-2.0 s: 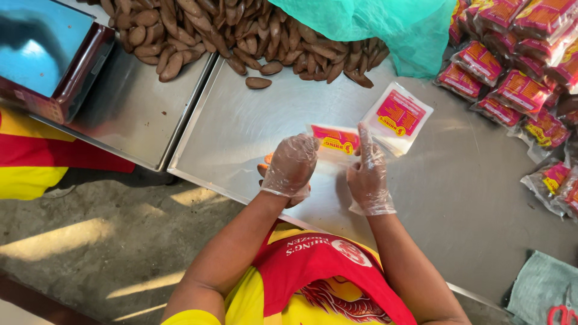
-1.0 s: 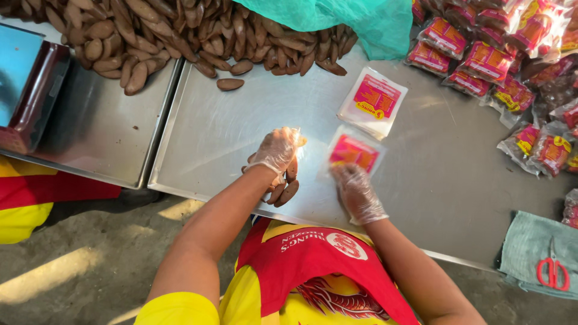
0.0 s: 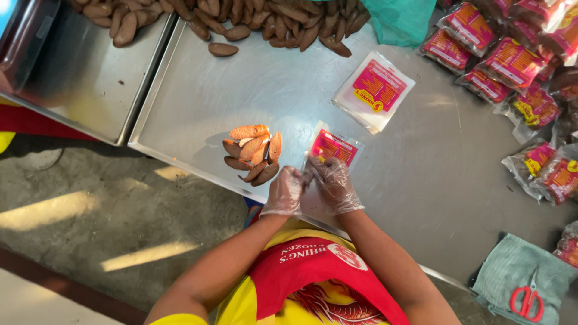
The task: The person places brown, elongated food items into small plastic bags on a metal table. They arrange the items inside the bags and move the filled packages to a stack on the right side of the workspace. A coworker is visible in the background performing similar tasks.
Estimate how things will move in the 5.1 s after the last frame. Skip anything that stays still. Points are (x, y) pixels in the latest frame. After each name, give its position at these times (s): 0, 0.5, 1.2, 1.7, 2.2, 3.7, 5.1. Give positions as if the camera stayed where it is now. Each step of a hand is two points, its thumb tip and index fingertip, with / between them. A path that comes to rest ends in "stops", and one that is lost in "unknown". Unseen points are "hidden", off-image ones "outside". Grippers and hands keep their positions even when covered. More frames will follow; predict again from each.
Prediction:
clear plastic bag with pink label: (331, 155) (331, 150) (336, 152) (321, 144) (323, 145) (320, 150) (323, 160)
brown sausage slice: (266, 174) (266, 174) (279, 175) (290, 169) hidden hidden hidden
brown sausage slice: (251, 148) (251, 148) (251, 148) (251, 148) (251, 148) (251, 148) (303, 179)
left hand: (302, 178)/(299, 174) (312, 153)/(311, 152) (273, 179)/(278, 166) (291, 166)/(287, 165) (313, 165)/(311, 162) (314, 171)/(310, 171) (305, 189)/(310, 184)
right hand: (317, 173)/(312, 157) (320, 164)/(316, 153) (327, 165)/(330, 151) (319, 159)/(316, 139) (315, 163)/(311, 150) (317, 182)/(314, 153) (339, 168)/(334, 166)

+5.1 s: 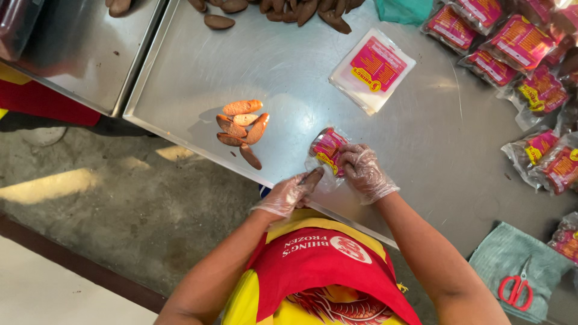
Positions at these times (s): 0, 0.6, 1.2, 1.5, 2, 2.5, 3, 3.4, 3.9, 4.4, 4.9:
clear plastic bag with pink label: (330, 153) (343, 149) (341, 151) (335, 157) (337, 156) (341, 157) (346, 155) (345, 155) (338, 154) (344, 156) (349, 162)
brown sausage slice: (250, 157) (250, 157) (250, 157) (259, 167) (281, 178) hidden hidden hidden hidden hidden hidden
brown sausage slice: (245, 119) (245, 119) (245, 119) (245, 119) (245, 119) (245, 119) (263, 120) (277, 138) hidden hidden hidden
brown sausage slice: (229, 139) (229, 139) (229, 139) (229, 139) (229, 139) (229, 139) (229, 139) (229, 139) (229, 139) (244, 144) (319, 182)
left hand: (311, 183)/(316, 178) (329, 167)/(329, 162) (328, 160)/(332, 154) (259, 165)/(269, 156) (275, 181)/(271, 177) (330, 167)/(331, 160) (260, 126)/(257, 119) (282, 139)/(265, 141) (313, 165)/(315, 167) (242, 147)/(239, 140) (312, 186)/(308, 184)
right hand: (346, 162)/(341, 160) (316, 169)/(306, 155) (321, 160)/(309, 152) (318, 155)/(324, 138) (329, 175)/(332, 162) (327, 175)/(329, 163) (330, 170)/(333, 154) (330, 166)/(332, 152) (322, 168)/(321, 155) (335, 177)/(332, 153) (339, 184)/(343, 171)

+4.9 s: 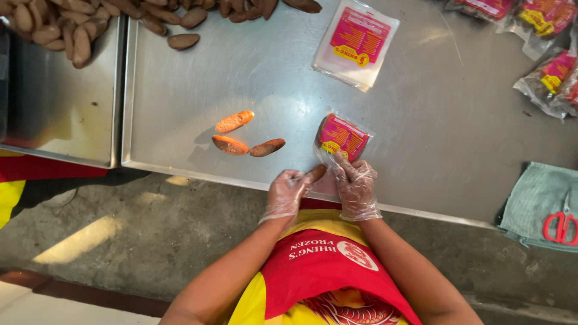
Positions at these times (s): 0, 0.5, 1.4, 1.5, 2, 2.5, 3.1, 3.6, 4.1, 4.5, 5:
brown sausage slice: (267, 147) (267, 147) (326, 176) (331, 175) hidden hidden hidden hidden hidden hidden hidden
brown sausage slice: (230, 144) (230, 144) (230, 144) (230, 144) (230, 144) (230, 144) (230, 144) (230, 144) (240, 137) (231, 152) (334, 183)
left hand: (310, 178)/(306, 177) (333, 172)/(335, 161) (320, 178)/(324, 177) (329, 175)/(336, 171) (343, 163)/(349, 163) (227, 149)/(234, 131) (272, 176)/(264, 184) (334, 171)/(336, 165) (241, 151)/(246, 144) (234, 164)/(233, 163) (337, 185)/(340, 184)
right hand: (338, 169)/(337, 154) (350, 167)/(349, 166) (347, 171)/(345, 157) (346, 171)/(344, 157) (346, 172)/(342, 159) (354, 169)/(354, 155) (341, 167)/(340, 153) (342, 170)/(336, 157) (348, 168)/(344, 154) (337, 171)/(333, 155) (337, 176)/(328, 162)

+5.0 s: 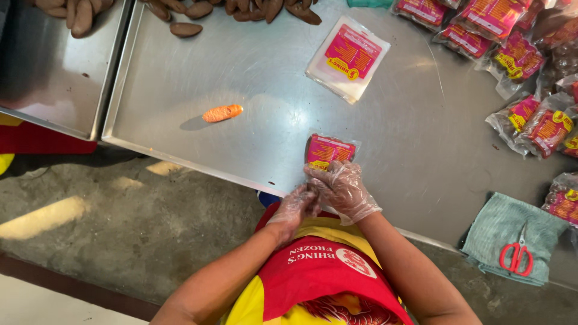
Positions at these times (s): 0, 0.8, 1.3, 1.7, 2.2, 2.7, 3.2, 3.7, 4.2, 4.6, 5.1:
clear plastic bag with pink label: (329, 156) (322, 157) (331, 155) (330, 156) (327, 156) (325, 161) (329, 166) (337, 154) (353, 168) (355, 191) (344, 170)
brown sausage slice: (222, 113) (222, 113) (249, 138) (308, 186) hidden hidden hidden hidden hidden hidden hidden
left hand: (314, 193)/(317, 193) (267, 163)/(272, 153) (248, 149)/(248, 142) (310, 188)/(314, 181) (307, 169)/(300, 160) (313, 189)/(327, 155) (308, 166)/(319, 151) (329, 167)/(328, 166) (318, 199)/(322, 181) (356, 162)/(359, 168) (344, 152)/(351, 143)
right hand: (315, 183)/(308, 169) (311, 180)/(310, 155) (324, 179)/(321, 162) (321, 182)/(317, 168) (326, 182)/(322, 156) (339, 183)/(341, 170) (346, 171)/(341, 163) (359, 148)/(357, 138) (367, 147)/(343, 148) (366, 166)/(346, 165) (365, 156)/(359, 155)

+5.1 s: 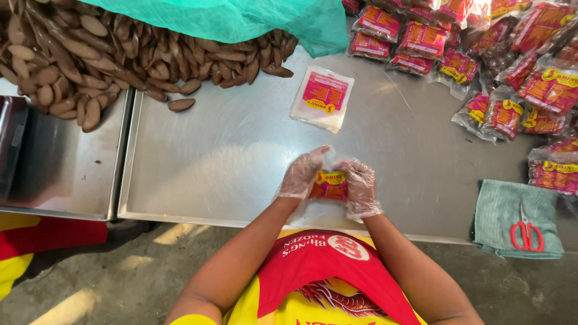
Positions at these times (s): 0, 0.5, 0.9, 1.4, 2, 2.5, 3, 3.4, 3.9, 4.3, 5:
clear plastic bag with pink label: (330, 182) (336, 184) (366, 193) (415, 207) (418, 237) (400, 201) (349, 193) (357, 191) (357, 184) (355, 168) (385, 125)
left hand: (323, 164)/(328, 157) (317, 162)/(319, 162) (344, 181)/(346, 145) (393, 191)/(396, 182) (375, 200)/(376, 197) (368, 183)/(371, 179) (320, 182)/(318, 184) (343, 169)/(342, 160) (342, 193)/(338, 179) (338, 185)/(339, 165) (376, 132)/(369, 130)
right hand: (344, 165)/(339, 167) (366, 167)/(346, 162) (385, 182)/(375, 181) (438, 199)/(418, 195) (404, 209)/(399, 211) (374, 194)/(379, 193) (343, 190)/(343, 190) (354, 182)/(354, 179) (362, 175)/(371, 163) (344, 188)/(346, 162) (373, 154)/(376, 141)

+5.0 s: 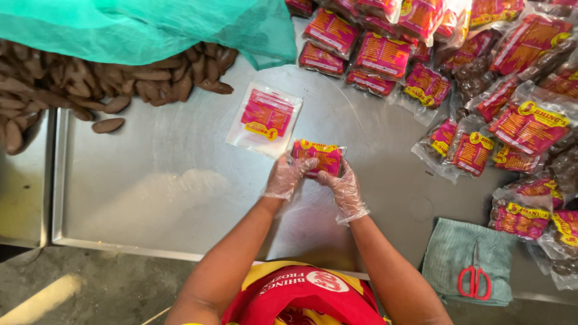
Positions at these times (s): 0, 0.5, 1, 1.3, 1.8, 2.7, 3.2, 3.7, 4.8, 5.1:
clear plastic bag with pink label: (318, 158) (316, 75) (255, 28) (277, 25) (275, 18) stops
clear plastic bag with pink label: (265, 119) (265, 119) (265, 119) (265, 119) (265, 119) (264, 107) (272, 107) (229, 174) (206, 231) (208, 232)
left hand: (315, 159)/(313, 150) (300, 75)/(301, 78) (243, 35)/(233, 25) (266, 32)/(263, 34) (270, 56)/(257, 49) (201, 261)/(203, 256) (174, 259)/(175, 253) (194, 220)/(199, 208) (206, 224)/(207, 223) (215, 224)/(217, 225)
right hand: (321, 172)/(329, 153) (333, 162)/(332, 146) (342, 160)/(339, 146) (339, 159)/(336, 146) (339, 154)/(336, 142) (275, 120)/(277, 117) (290, 94)/(289, 93) (251, 168)/(250, 170) (220, 218)/(222, 219) (219, 220)/(221, 224)

